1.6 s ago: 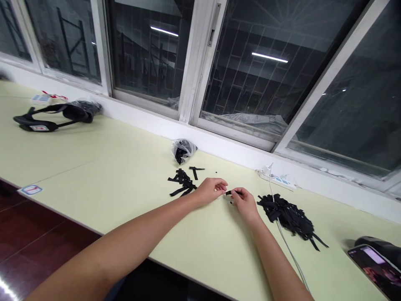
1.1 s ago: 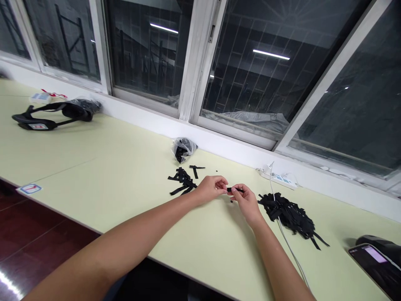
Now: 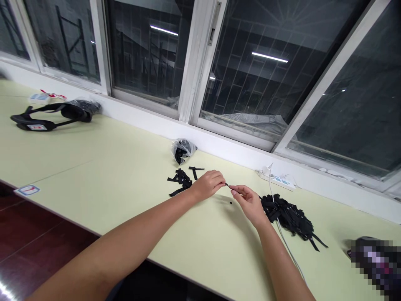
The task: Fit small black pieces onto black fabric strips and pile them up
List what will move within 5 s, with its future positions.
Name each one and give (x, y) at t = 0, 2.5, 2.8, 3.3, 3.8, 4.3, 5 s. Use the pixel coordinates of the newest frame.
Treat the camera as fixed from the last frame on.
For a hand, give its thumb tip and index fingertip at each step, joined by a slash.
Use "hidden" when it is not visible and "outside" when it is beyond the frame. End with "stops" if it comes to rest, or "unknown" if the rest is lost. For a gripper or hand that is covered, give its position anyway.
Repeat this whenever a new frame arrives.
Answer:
black fabric strip: (227, 186) (243, 168) (239, 186) (233, 201) (227, 201) (226, 201) (277, 190)
left hand: (225, 184)/(225, 187) (238, 167)/(237, 168) (234, 184)/(232, 186) (229, 196)/(229, 199) (226, 196)/(226, 198) (224, 197)/(225, 198) (207, 171)/(209, 171)
right hand: (233, 193)/(231, 190) (145, 266)/(141, 258) (169, 292)/(160, 289) (231, 188)/(234, 189) (229, 194)/(229, 195) (224, 199)/(228, 195) (278, 191)/(282, 192)

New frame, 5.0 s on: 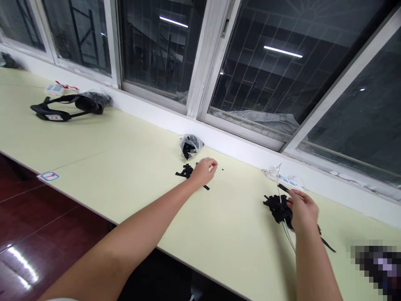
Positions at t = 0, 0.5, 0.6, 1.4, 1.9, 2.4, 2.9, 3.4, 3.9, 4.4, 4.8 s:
black fabric strip: (204, 165) (204, 166) (204, 166) (233, 189) (234, 190) (233, 192) (233, 194) (233, 192) (232, 191) (231, 187) (231, 187)
left hand: (215, 168)/(217, 168) (200, 171)/(203, 172) (200, 170)/(203, 172) (231, 191)/(233, 193) (231, 192)/(236, 190) (227, 194)/(233, 201) (229, 195)/(235, 199) (227, 189)/(228, 190) (231, 193)/(233, 194) (231, 189)/(233, 189) (232, 187)/(232, 189)
right hand: (287, 191)/(291, 193) (270, 195)/(272, 190) (260, 195)/(261, 189) (238, 192)/(234, 194) (235, 192)/(232, 194) (234, 198)/(226, 198) (234, 195)/(229, 197) (235, 193)/(233, 196) (233, 192)/(231, 193) stops

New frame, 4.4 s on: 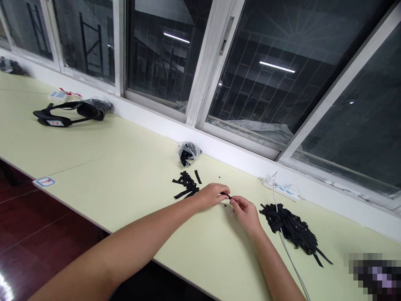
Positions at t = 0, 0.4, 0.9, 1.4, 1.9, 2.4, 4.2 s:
left hand: (228, 197)/(230, 197) (228, 196)/(229, 198) (221, 190)/(223, 193) (230, 202)/(232, 206) (228, 200)/(230, 204) (228, 199)/(230, 199) (203, 177)/(203, 181)
right hand: (230, 200)/(229, 201) (231, 199)/(229, 201) (229, 206)/(226, 207) (234, 196)/(231, 199) (232, 198)/(229, 201) (230, 201)/(228, 198) (254, 199)/(254, 196)

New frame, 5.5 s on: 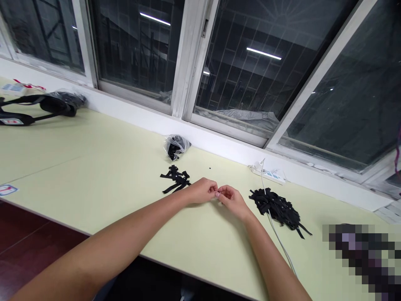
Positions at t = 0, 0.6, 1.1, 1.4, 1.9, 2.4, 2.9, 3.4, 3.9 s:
black fabric strip: (217, 191) (224, 193) (224, 190) (223, 191) (223, 194) (223, 192) (229, 188) (227, 189) (225, 189)
left hand: (216, 194)/(215, 196) (217, 192)/(219, 192) (217, 192)/(221, 196) (217, 192)/(221, 197) (214, 190)/(211, 196) (215, 190)/(218, 196) (213, 189)/(217, 193) (215, 190)/(219, 186) (219, 192)/(219, 195)
right hand: (217, 194)/(218, 193) (220, 192)/(219, 195) (219, 190)/(217, 190) (218, 190)/(216, 191) (215, 190)/(213, 193) (218, 190)/(217, 192) (231, 189)/(229, 191) (228, 190)/(226, 192) (225, 189)/(224, 191)

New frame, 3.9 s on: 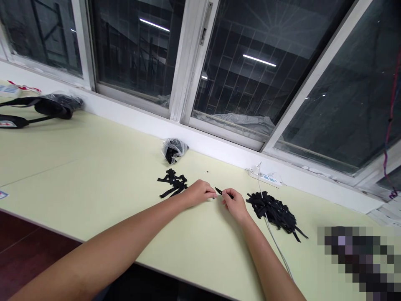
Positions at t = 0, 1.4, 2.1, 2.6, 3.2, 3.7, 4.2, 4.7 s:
black fabric strip: (222, 193) (217, 191) (215, 188) (211, 179) (211, 182) (212, 183) (219, 194) (219, 196)
left hand: (217, 196)/(217, 199) (217, 193)/(218, 194) (215, 189)/(216, 191) (207, 177)/(209, 179) (207, 180)/(209, 182) (207, 181)/(210, 183) (215, 191)/(218, 193) (218, 193)/(219, 194)
right hand: (223, 193)/(222, 195) (220, 190)/(218, 192) (218, 190)/(217, 192) (214, 198)/(209, 198) (216, 198)/(212, 197) (220, 200)/(218, 202) (228, 187)/(230, 186) (219, 190)/(221, 189)

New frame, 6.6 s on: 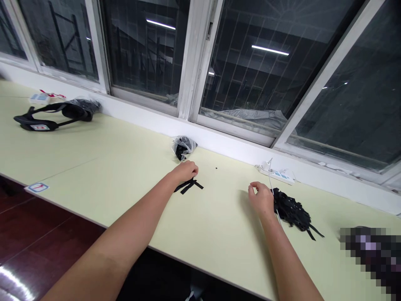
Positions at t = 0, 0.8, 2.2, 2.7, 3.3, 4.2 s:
left hand: (195, 174)/(195, 178) (226, 182)/(225, 181) (226, 184)/(224, 188) (225, 191)/(232, 191) (223, 192)/(226, 197) (221, 193)/(224, 186)
right hand: (252, 187)/(250, 185) (231, 183)/(227, 183) (226, 186)/(226, 188) (226, 187)/(230, 186) (225, 189)/(226, 189) (236, 186)/(235, 187)

